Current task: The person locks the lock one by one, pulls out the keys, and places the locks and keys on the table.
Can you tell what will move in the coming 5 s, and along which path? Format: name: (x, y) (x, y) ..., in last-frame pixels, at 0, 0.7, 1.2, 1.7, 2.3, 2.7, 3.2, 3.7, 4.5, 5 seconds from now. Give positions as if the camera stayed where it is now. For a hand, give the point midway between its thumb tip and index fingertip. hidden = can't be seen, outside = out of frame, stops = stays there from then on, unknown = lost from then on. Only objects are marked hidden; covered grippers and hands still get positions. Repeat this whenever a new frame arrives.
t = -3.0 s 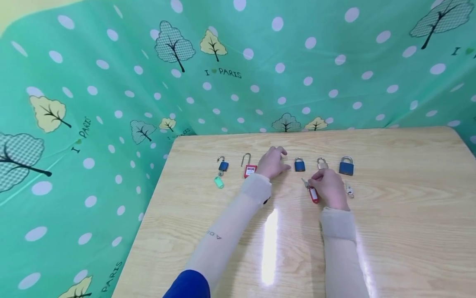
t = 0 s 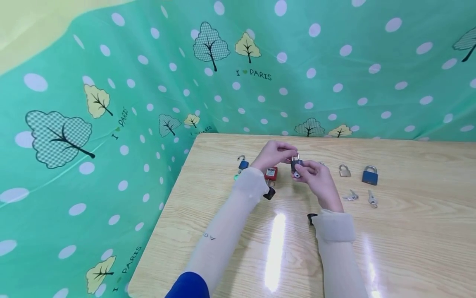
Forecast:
small black padlock: (296, 165) (301, 162) (304, 160) (307, 163) (298, 161) (302, 163) (301, 160) (303, 159) (304, 157) (300, 157)
small silver key: (297, 175) (300, 173) hidden hidden hidden hidden hidden hidden (305, 169) (303, 176)
left hand: (295, 151) (303, 149) (306, 151) (309, 154) (297, 153) (302, 156) (303, 151) stops
right hand: (294, 165) (300, 162) (303, 160) (306, 162) (298, 160) (302, 160) (302, 158) (304, 161) (303, 170) (303, 178)

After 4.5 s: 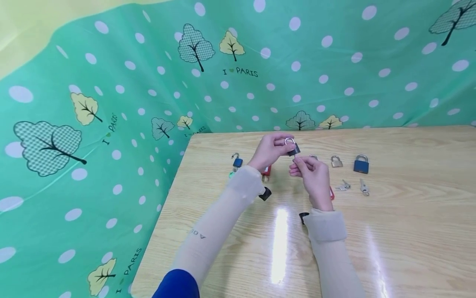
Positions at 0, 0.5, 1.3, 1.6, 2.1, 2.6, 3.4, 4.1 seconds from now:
small black padlock: (292, 147) (289, 147) (291, 162) stops
small silver key: (295, 158) (294, 166) (295, 183) (295, 182) (297, 183) (296, 182) (297, 184) (297, 186)
red padlock with white label: (266, 171) (266, 171) (266, 171) (266, 171) (266, 171) (266, 171) (237, 157) (243, 156)
left hand: (292, 140) (291, 141) (293, 158) (294, 160) (295, 158) (287, 152) (259, 157) (264, 162)
right hand: (293, 159) (293, 168) (296, 184) (296, 184) (297, 183) (295, 182) (271, 175) (266, 170)

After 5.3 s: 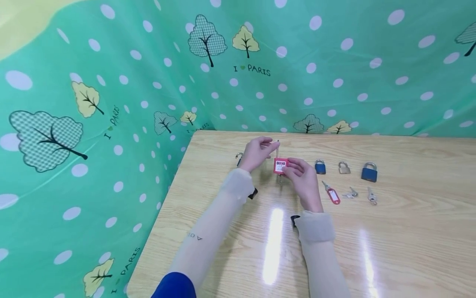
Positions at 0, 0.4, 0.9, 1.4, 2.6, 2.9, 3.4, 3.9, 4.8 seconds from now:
silver keys on a ring: (280, 181) (281, 181) (283, 182) (283, 183) (282, 172) (282, 172) (283, 171) (287, 171) (277, 183)
left hand: (274, 141) (280, 141) (285, 145) (287, 147) (283, 143) (285, 144) (284, 143) (288, 144) (279, 148)
right hand: (284, 163) (283, 164) (287, 163) (287, 163) (277, 174) (277, 173) (277, 173) (280, 173) (273, 189)

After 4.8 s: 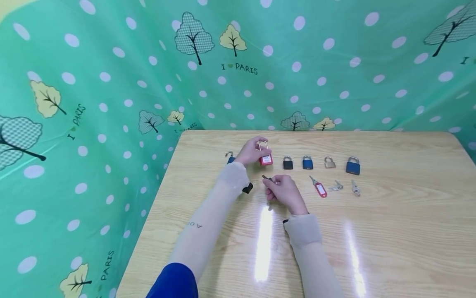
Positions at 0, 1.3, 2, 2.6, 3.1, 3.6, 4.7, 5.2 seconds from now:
key with green tag: hidden hidden (226, 175) (226, 175) (225, 175) (227, 177) (233, 173) (236, 175)
left hand: (268, 146) (262, 153) (234, 148) (229, 158) (228, 156) (228, 157) (230, 145) (232, 144)
right hand: (263, 185) (259, 190) (259, 191) (240, 186) (230, 178) (227, 170) (231, 159) (230, 160)

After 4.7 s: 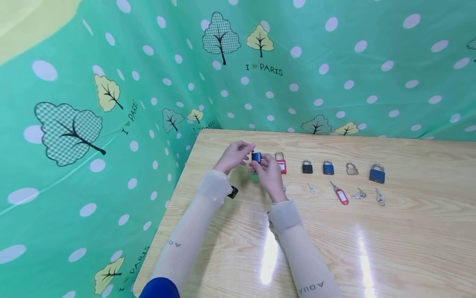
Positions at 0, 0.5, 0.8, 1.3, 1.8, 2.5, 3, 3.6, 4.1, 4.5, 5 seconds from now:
small blue padlock: (256, 156) (255, 157) (257, 156) (261, 156) (264, 157) (263, 158) (265, 153) (261, 154) (261, 154) (250, 148) (248, 152)
key with green tag: (254, 174) (258, 177) (258, 177) (264, 178) (269, 179) (269, 179) (270, 176) (265, 176) (266, 178) (262, 183) (253, 184)
left hand: (251, 146) (254, 145) (254, 144) (258, 146) (260, 149) (259, 151) (261, 147) (258, 147) (259, 148) (248, 142) (246, 148)
right hand: (251, 160) (251, 161) (252, 160) (256, 158) (258, 159) (257, 159) (258, 155) (256, 163) (257, 165) (253, 173) (246, 179)

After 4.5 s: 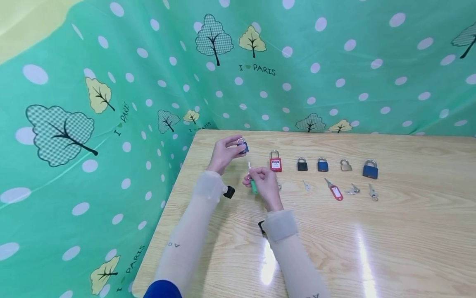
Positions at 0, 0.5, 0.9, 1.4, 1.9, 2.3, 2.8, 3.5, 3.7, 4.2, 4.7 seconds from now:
small blue padlock: (242, 147) (241, 151) (241, 156) (242, 158) stops
key with green tag: (253, 181) (245, 183) (242, 178) (242, 180) (243, 180) (242, 180) (242, 181) (243, 185) stops
left hand: (241, 141) (240, 148) (242, 153) (243, 155) (244, 156) (243, 157) (239, 157) (247, 161) (252, 166) (270, 189) (281, 197)
right hand: (247, 172) (240, 178) (240, 181) (242, 180) (241, 182) (242, 178) (243, 181) (263, 181) (278, 180) (303, 187) (318, 199)

